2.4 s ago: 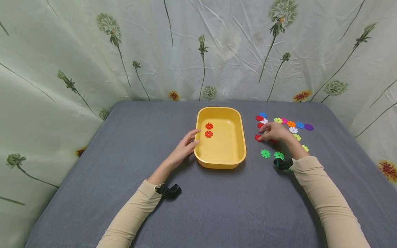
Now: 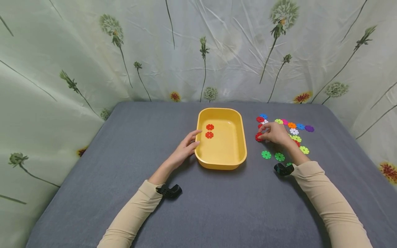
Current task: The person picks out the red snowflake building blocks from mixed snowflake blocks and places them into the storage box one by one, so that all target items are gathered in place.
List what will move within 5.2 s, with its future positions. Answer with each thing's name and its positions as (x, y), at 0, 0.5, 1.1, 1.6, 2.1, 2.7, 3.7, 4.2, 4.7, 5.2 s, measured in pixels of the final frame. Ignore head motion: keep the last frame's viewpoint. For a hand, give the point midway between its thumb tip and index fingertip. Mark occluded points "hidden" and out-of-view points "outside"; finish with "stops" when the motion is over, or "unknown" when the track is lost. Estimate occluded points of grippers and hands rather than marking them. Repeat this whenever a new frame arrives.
red snowflake block: (259, 138) (257, 135) (257, 131) (256, 129) (255, 126) (249, 124) (236, 122) (228, 124) (222, 123) (220, 122)
right hand: (259, 136) (257, 134) (257, 131) (256, 129) (253, 125) (247, 124) (234, 122) (225, 123) (219, 122) (217, 121)

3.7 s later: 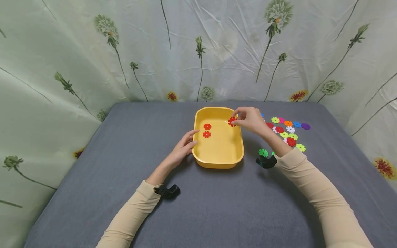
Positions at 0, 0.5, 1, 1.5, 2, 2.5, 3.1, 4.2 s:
red snowflake block: (233, 121) (224, 123) (219, 122) (217, 121) (212, 129) (209, 132) (207, 140) (207, 140)
right hand: (230, 121) (222, 123) (216, 122) (214, 120) (208, 128) (206, 132) (204, 138) (204, 139)

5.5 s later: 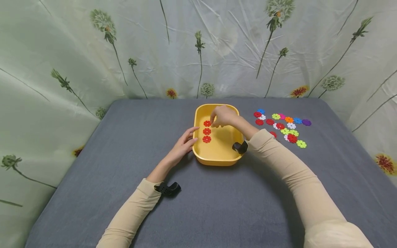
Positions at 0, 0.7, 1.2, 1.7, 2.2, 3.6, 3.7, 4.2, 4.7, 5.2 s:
right hand: (210, 126) (221, 119) (232, 117) (241, 119) (246, 119) (260, 118) (259, 117) (258, 113) stops

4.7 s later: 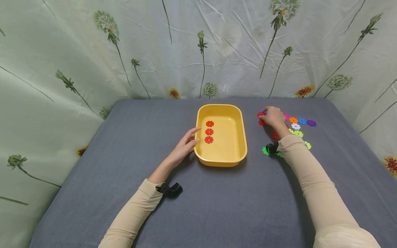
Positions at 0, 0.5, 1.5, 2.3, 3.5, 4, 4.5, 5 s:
red snowflake block: (261, 114) (260, 115) (260, 116) (261, 114) (250, 114) (240, 116) (230, 123) (221, 131)
right hand: (261, 113) (261, 113) (260, 115) (261, 113) (248, 113) (239, 115) (228, 123) (219, 132)

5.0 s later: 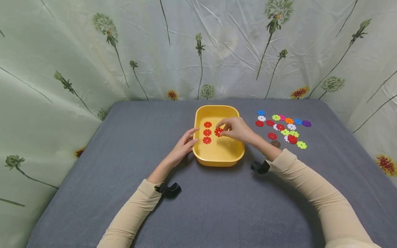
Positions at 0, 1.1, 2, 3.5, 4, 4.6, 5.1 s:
red snowflake block: (219, 132) (209, 146) (206, 148) stops
right hand: (217, 132) (206, 146) (205, 148) (210, 139) (217, 131) (224, 125) (230, 120)

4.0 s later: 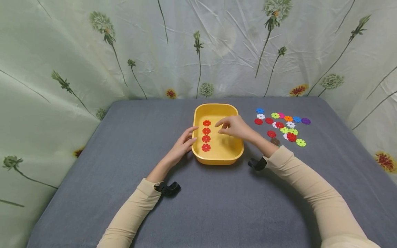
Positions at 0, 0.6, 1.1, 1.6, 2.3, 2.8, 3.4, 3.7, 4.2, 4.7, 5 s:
right hand: (216, 130) (223, 124) (229, 118) (235, 116) (247, 114) (255, 115) (259, 117) (259, 117) (259, 119) (258, 121) (259, 123)

